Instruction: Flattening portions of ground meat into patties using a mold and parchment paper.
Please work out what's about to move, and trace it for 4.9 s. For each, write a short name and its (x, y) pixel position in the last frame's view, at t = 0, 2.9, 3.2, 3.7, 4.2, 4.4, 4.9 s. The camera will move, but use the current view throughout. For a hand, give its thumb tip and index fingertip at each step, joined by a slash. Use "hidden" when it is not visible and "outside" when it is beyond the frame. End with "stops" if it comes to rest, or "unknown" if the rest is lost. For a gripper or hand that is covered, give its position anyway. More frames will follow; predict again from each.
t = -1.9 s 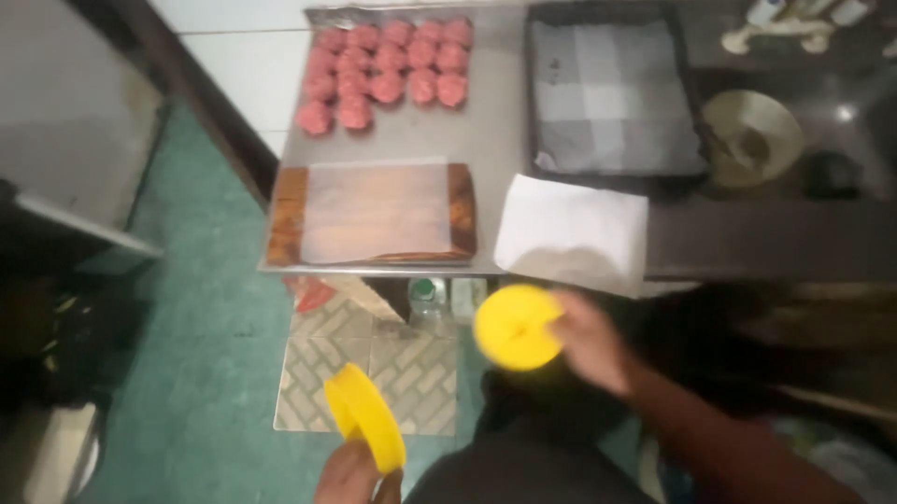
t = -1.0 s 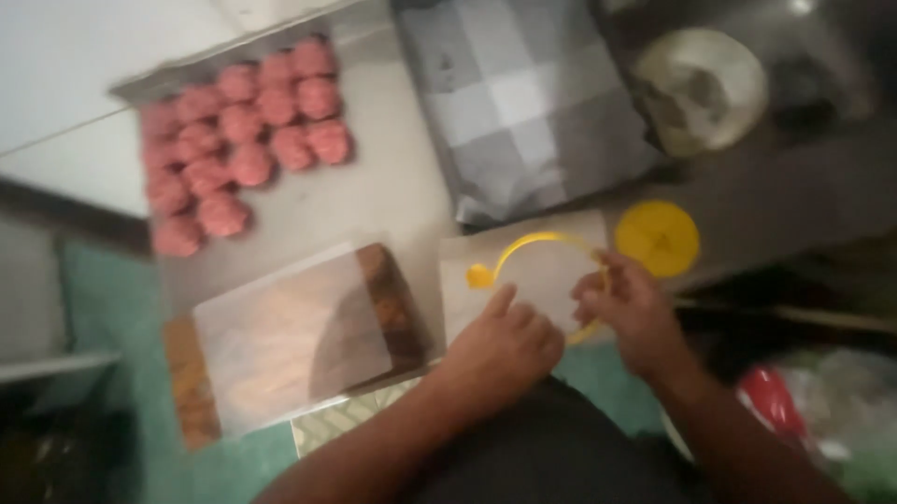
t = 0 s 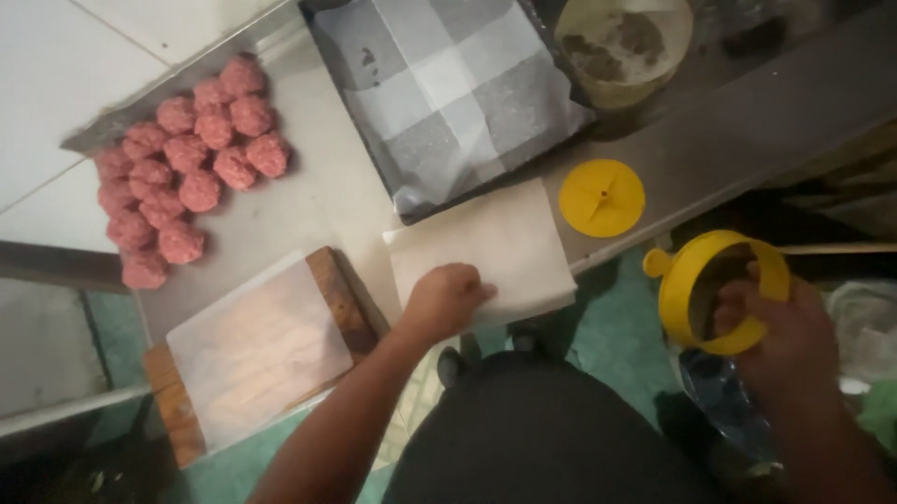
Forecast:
yellow ring mold: (725, 294) (397, 372) (196, 412) (291, 339) (330, 362) (365, 355) (441, 336)
creased parchment sheet: (479, 259) (316, 314) (87, 375) (211, 344) (218, 356) (259, 339) (254, 339)
left hand: (489, 286)/(482, 301) (255, 367)/(269, 341) (188, 384)/(266, 328) (174, 375)/(134, 353) (231, 328)/(203, 293) (307, 327)/(279, 280) (309, 339)/(283, 284)
right hand: (723, 317)/(730, 299) (342, 312)/(330, 305) (156, 349)/(113, 362) (254, 315)/(270, 302) (302, 340)/(312, 323) (343, 309)/(350, 296) (448, 288)/(444, 274)

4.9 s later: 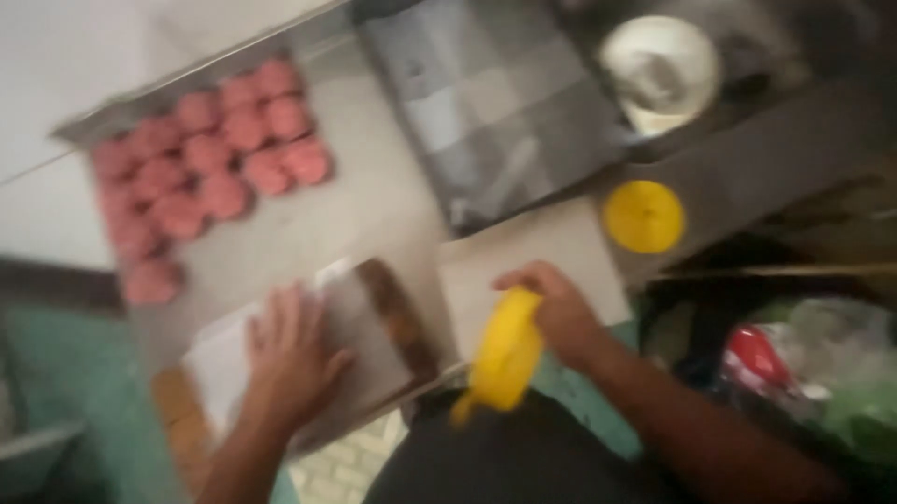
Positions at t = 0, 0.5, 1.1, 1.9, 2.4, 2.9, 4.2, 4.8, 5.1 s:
yellow ring mold: (506, 350) (458, 317) (738, 303) (724, 241) (311, 352) (311, 364) (302, 362) (301, 362) (294, 356)
yellow press disc: (645, 216) (645, 216) (645, 216) (510, 336) outside (246, 422) (304, 363) (296, 359) (293, 354)
left hand: (354, 357)/(328, 298) (431, 350)/(419, 313) (624, 276)/(620, 247) (496, 343)/(502, 338) outside (251, 430)/(253, 416) (299, 351)/(300, 361) (325, 375)/(306, 358) (311, 353)/(307, 360)
right hand: (513, 300)/(506, 287) (522, 317)/(503, 295) (710, 323)/(740, 299) (743, 195)/(724, 188) (301, 312)/(303, 304) (359, 400)/(319, 307) (348, 364)/(303, 320) (343, 362)/(312, 323) (335, 352)/(309, 321)

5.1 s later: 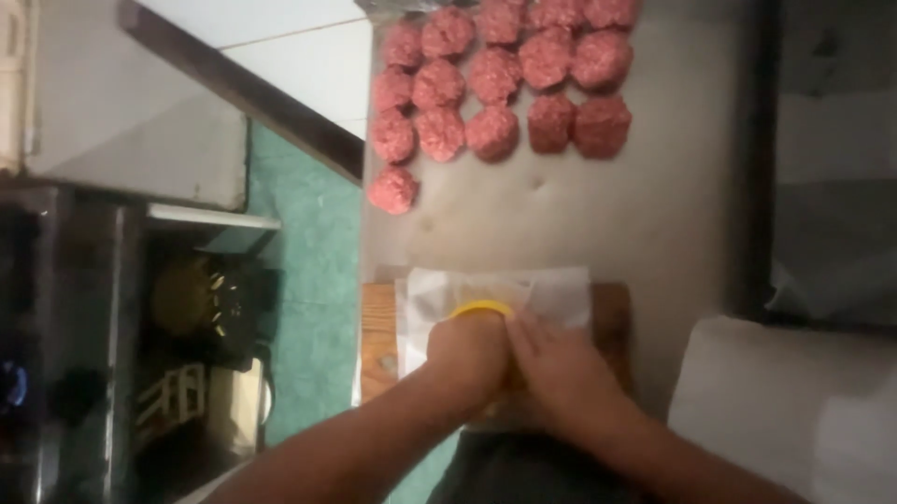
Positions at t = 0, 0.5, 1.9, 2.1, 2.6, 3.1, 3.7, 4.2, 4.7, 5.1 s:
yellow ring mold: (481, 343) (485, 355) (483, 357) (486, 350) (488, 341) (492, 360) (636, 214) stops
yellow press disc: (482, 343) (485, 360) (486, 356) (487, 363) (491, 345) (495, 361) (484, 354) (487, 356) (486, 356) (479, 365)
left hand: (499, 352)/(491, 354) (479, 368)/(475, 356) (478, 365)/(476, 346) (488, 361)/(480, 355) (502, 358)/(490, 349) (502, 373)/(477, 347) (487, 358)/(472, 340) (503, 365)/(476, 343) (492, 362)/(474, 339) (480, 373)/(466, 359)
right hand: (519, 362)/(509, 317) (519, 376)/(494, 324) (508, 384)/(517, 324) (521, 377)/(524, 323) (512, 340)/(520, 338) (527, 366)/(528, 328) (650, 269)/(673, 238) (560, 351)/(561, 292) (564, 356)/(562, 288) (568, 356)/(564, 284)

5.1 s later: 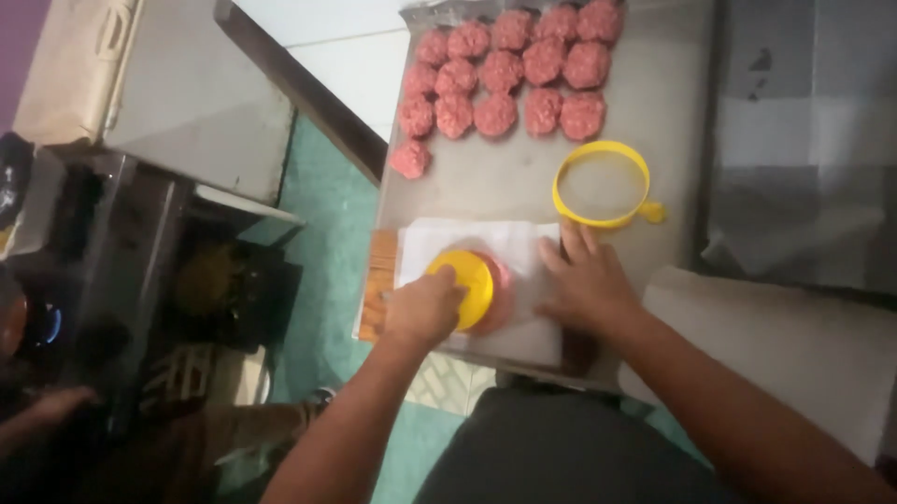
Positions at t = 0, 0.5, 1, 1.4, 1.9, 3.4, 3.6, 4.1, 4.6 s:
yellow ring mold: (601, 183) (601, 183) (601, 183) (601, 183) (601, 183) (601, 183) (601, 183) (601, 183) (573, 188)
yellow press disc: (457, 290) (469, 284) (476, 286) (459, 285) (465, 294) (464, 290) (465, 292) (454, 299) (351, 365)
left hand: (457, 302)/(448, 293) (468, 297)/(457, 275) (479, 302)/(467, 279) (461, 298)/(450, 284) (466, 301)/(453, 288) (458, 300)/(454, 280) (463, 302)/(456, 290) (447, 306)/(433, 306) (346, 380)/(345, 367)
right hand: (538, 309)/(538, 244) (539, 308)/(538, 244) (540, 308)/(539, 245) (546, 307)/(542, 242) (543, 307)/(541, 241) (547, 308)/(541, 243) (548, 309)/(546, 244) (539, 316)/(549, 247) (519, 241)/(529, 212)

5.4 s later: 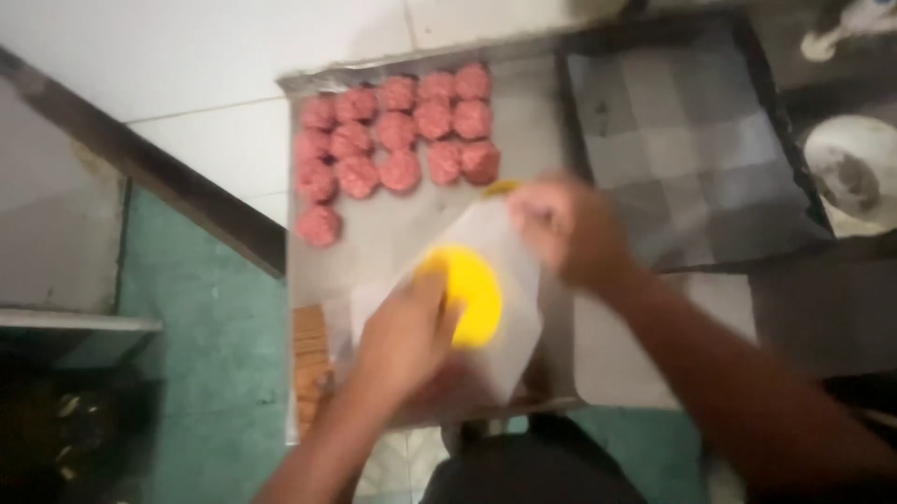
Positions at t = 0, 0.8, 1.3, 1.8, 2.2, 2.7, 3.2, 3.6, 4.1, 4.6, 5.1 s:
yellow press disc: (457, 295) (508, 217) stops
smooth parchment sheet: hidden (427, 347) (426, 352) (340, 456) outside (342, 404) (405, 355) stops
creased parchment sheet: (469, 301) (514, 210) stops
ground meat portion: (427, 348) (427, 348) (440, 335) (358, 414) (243, 500) outside (213, 503) (353, 427) (625, 188) (609, 99) (596, 92)
left hand: (453, 315)/(440, 296) (382, 403)/(367, 391) outside/(330, 498) (297, 428)/(335, 376) outside/(247, 450) outside/(136, 472) outside/(177, 452) (262, 467)/(343, 362) (599, 132)/(642, 135) (622, 100)/(610, 94) (653, 127)/(626, 103)
right hand: (513, 224)/(516, 217) (477, 317)/(479, 273) (497, 299)/(501, 290) (335, 394)/(342, 352) (228, 483)/(200, 398) (387, 359)/(386, 292) (460, 313)/(463, 274) (459, 360)/(440, 338) (634, 183)/(627, 176) (613, 74)/(595, 69) (597, 69)/(598, 59)

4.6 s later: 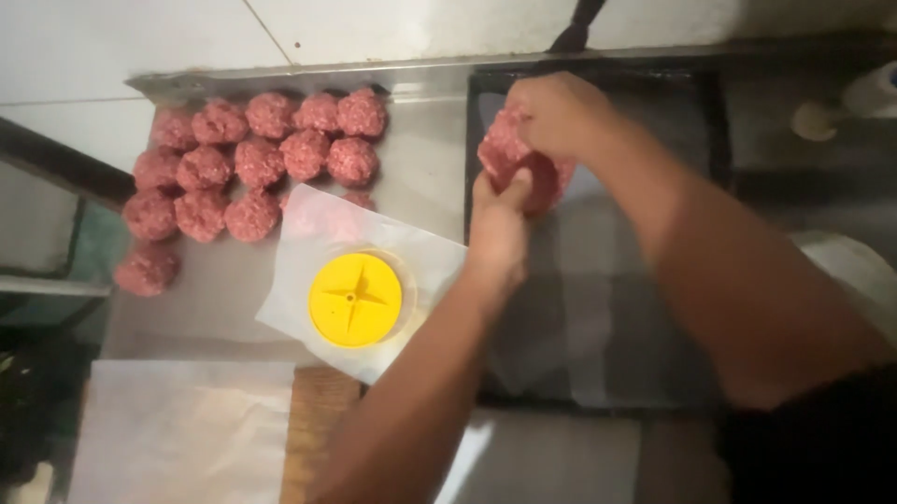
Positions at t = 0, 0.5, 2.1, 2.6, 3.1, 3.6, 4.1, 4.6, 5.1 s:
yellow press disc: (355, 298) (355, 298) (355, 298) (355, 298) (355, 298) (355, 298) (355, 298) (346, 294) outside
ground meat portion: (524, 157) (506, 146) (517, 154) stops
ground meat portion: (147, 267) (147, 267) (147, 267) (105, 314) (129, 468) (214, 444) (192, 450) (192, 456) (192, 462)
left hand: (517, 175)/(515, 157) (535, 228)/(520, 181) (237, 277)/(244, 258) (70, 293)/(94, 283) (130, 480)/(132, 455) (243, 452)/(227, 407) (188, 467)/(174, 403) (337, 299)/(335, 286) outside
right hand: (534, 124)/(515, 114) (525, 110)/(527, 98) unknown

